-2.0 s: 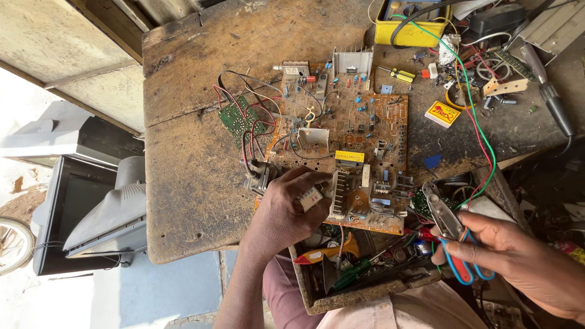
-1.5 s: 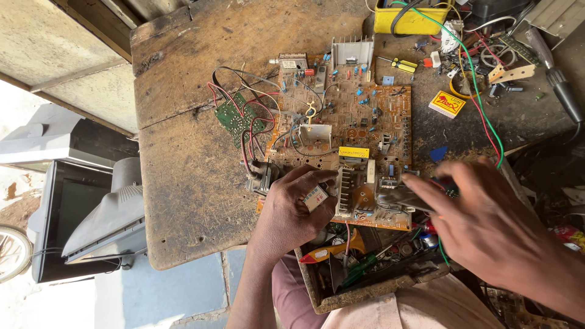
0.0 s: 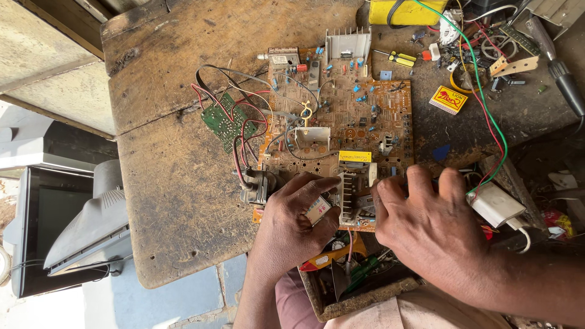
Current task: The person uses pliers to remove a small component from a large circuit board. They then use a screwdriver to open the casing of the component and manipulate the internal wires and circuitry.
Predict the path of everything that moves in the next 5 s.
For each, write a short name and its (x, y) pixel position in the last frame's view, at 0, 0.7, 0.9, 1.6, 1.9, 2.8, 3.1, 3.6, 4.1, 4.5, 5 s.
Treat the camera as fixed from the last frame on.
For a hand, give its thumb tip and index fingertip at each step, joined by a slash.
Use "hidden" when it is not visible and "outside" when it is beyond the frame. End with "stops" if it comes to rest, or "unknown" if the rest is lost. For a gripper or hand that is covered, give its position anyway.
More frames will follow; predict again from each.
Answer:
pliers with blue and red handles: (367, 203) (417, 197) (447, 194) (445, 227) (435, 208) (441, 205) (479, 192) (431, 213) (480, 194) (389, 207) (374, 203)
right hand: (405, 212)/(415, 209) (438, 204)/(429, 177) (444, 220)/(440, 217) (445, 257)/(456, 248) (451, 228)/(458, 215) (480, 205)/(451, 178) (464, 210)/(451, 178) (433, 225)/(410, 190) (463, 212)/(439, 178) (420, 209)/(395, 178) (406, 216)/(384, 172)

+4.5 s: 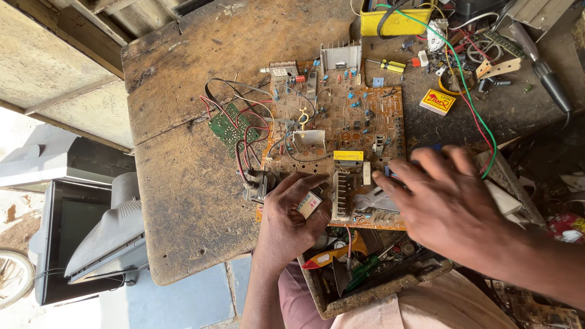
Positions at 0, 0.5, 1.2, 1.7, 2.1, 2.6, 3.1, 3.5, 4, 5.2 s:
pliers with blue and red handles: (379, 200) (365, 197) hidden hidden (412, 197) (466, 237) hidden hidden hidden (367, 235)
large brown circuit board: (336, 145) (336, 145) (336, 145) (336, 145) (336, 145) (336, 145) (336, 145) (336, 145) (336, 145) (246, 99)
small translucent labelled module casing: (309, 205) (309, 204) (310, 205) (312, 205) (303, 207) (259, 249) (380, 247) (394, 251) (396, 249) (286, 271)
small green circuit board with coloured wires: hidden hidden hidden hidden hidden hidden hidden hidden (402, 251) (291, 273)
left hand: (324, 207)/(324, 178) (325, 206)/(325, 175) (326, 206)/(324, 174) (326, 207)/(324, 174) (320, 200)/(312, 174) (273, 237)/(258, 212) (392, 262)/(341, 206) (402, 266)/(368, 210) (411, 266)/(385, 218) (305, 279)/(278, 246)
right hand: (409, 202)/(384, 173) (395, 208)/(374, 167) (385, 214)/(389, 205) (400, 201)/(408, 199) (436, 204)/(432, 181) (466, 247)/(467, 224) (430, 241)/(427, 194) (423, 258)/(419, 229) (413, 264)/(432, 240) (304, 160)/(306, 136)

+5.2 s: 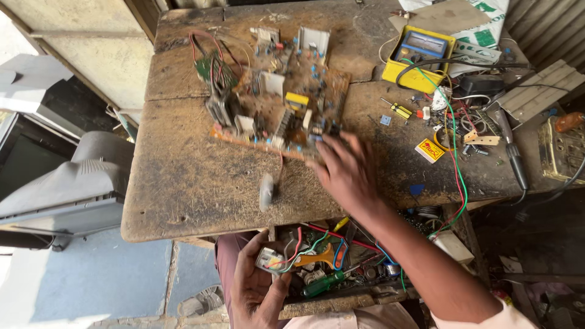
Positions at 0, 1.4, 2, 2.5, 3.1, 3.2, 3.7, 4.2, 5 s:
small yellow screwdriver: (399, 109) (413, 165) (382, 191) (374, 190) (378, 192) (372, 193) (355, 201) (357, 180) (388, 181)
small translucent labelled module casing: (269, 260) (340, 182) (340, 189) (343, 192) (341, 196) (342, 198) (344, 203) (349, 208) (348, 201)
small green circuit board with coloured wires: (273, 262) (345, 182) (346, 192) (347, 194) (344, 197) (344, 199) (346, 204) (351, 210) (350, 202)
small clear plastic casing cap: hidden (348, 181) (350, 191) (352, 195) (348, 199) (347, 201) (352, 207) (356, 212) (353, 204)
left hand: (286, 271)/(266, 234) (337, 200)/(351, 169) (331, 203)/(351, 176) (333, 206)/(355, 180) (348, 213)/(356, 189) (350, 213)/(356, 191) (353, 217)/(355, 195) (359, 220)/(354, 206) (354, 211)/(356, 192)
right hand: (310, 166)/(319, 145) (411, 169)/(417, 153) (380, 196)/(391, 178) (372, 198)/(378, 178) (377, 199)/(382, 182) (372, 201)/(376, 185) (361, 206)/(351, 189) (357, 189)/(348, 172) (375, 187)/(366, 176)

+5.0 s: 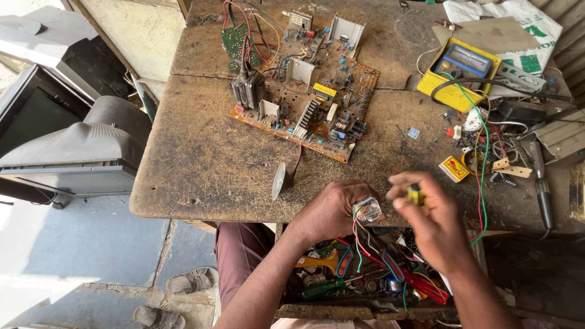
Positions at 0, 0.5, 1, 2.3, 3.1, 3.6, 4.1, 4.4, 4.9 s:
small yellow screwdriver: (414, 196) (404, 215) (419, 211) (403, 227) (457, 240) (464, 269) (442, 284) (437, 294) (435, 298)
small translucent labelled module casing: (367, 209) (367, 206) (366, 202) (366, 201) (364, 187) (362, 170) stops
small green circuit board with coloured wires: (368, 211) (369, 211) (372, 208) (373, 204) (417, 211) (421, 233) (409, 246) (404, 249) (404, 252)
small clear plastic casing cap: (372, 213) hidden hidden (433, 172) stops
left hand: (372, 221)/(377, 202) (371, 218)/(377, 194) (369, 217)/(375, 190) (369, 221)/(380, 182) (381, 196)/(366, 167) (376, 190)/(345, 152) (392, 254)/(402, 231) (391, 248)/(404, 233) (392, 251)/(407, 232)
right hand: (398, 199)/(390, 187) (377, 215)/(382, 203) (390, 215)/(393, 212) (380, 220)/(383, 208) (446, 224)/(442, 217) (452, 250)/(452, 247) (435, 266)/(431, 264) (414, 281)/(417, 277) (410, 285)/(419, 274)

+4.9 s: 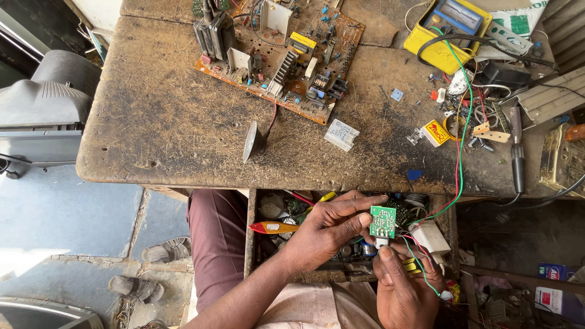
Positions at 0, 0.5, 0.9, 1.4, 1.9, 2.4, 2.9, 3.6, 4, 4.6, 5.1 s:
small yellow screwdriver: (411, 266) (411, 259) (409, 251) (405, 249) (402, 249) (403, 244) hidden hidden hidden hidden hidden
small green circuit board with coloured wires: (383, 222) (386, 231) (388, 237) (386, 235) (384, 234) (381, 232) (380, 244) (378, 244) stops
left hand: (371, 221)/(387, 201) (386, 247)/(391, 216) (389, 253)/(392, 226) (389, 251)/(390, 225) (388, 249)/(387, 221) (389, 250)/(386, 220) (392, 266)/(387, 227) (393, 268)/(378, 228) (392, 267)/(378, 228) (392, 266)/(373, 228) (391, 266)/(373, 228)
right hand: (387, 254)/(397, 243) (387, 243)/(393, 233) (388, 239)/(399, 227) (384, 241)/(397, 225) (381, 239)/(390, 227) (387, 240)/(391, 227) (388, 227)/(378, 221) (382, 225)/(372, 218) (383, 228)/(369, 217) (379, 228)/(371, 216) (378, 226)/(368, 215)

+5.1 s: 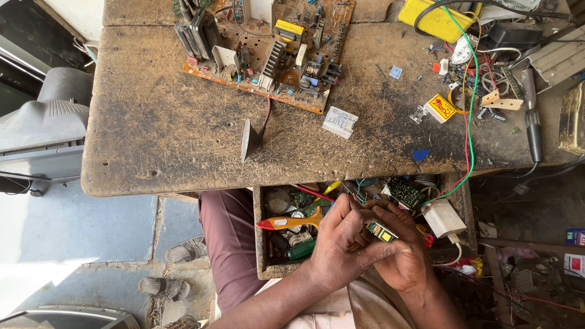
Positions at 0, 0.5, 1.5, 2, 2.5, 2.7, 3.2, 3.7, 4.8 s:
small green circuit board with coloured wires: (382, 232) (382, 232) (385, 225) (381, 218) (384, 217) (383, 215) (384, 213) (381, 221) (380, 220)
left hand: (399, 255)/(377, 217) (397, 254)/(375, 215) (398, 250)/(382, 211) (376, 226)/(379, 206) (367, 209)/(378, 205) (366, 208)/(376, 205) (365, 210)/(376, 203) stops
right hand: (385, 214)/(373, 204) (385, 213)/(373, 205) (401, 212)/(392, 206) (401, 231)/(403, 216) (407, 226)/(409, 211) (411, 227)/(410, 212) (406, 227)/(409, 213) (389, 246)/(390, 245) (384, 247)/(380, 243)

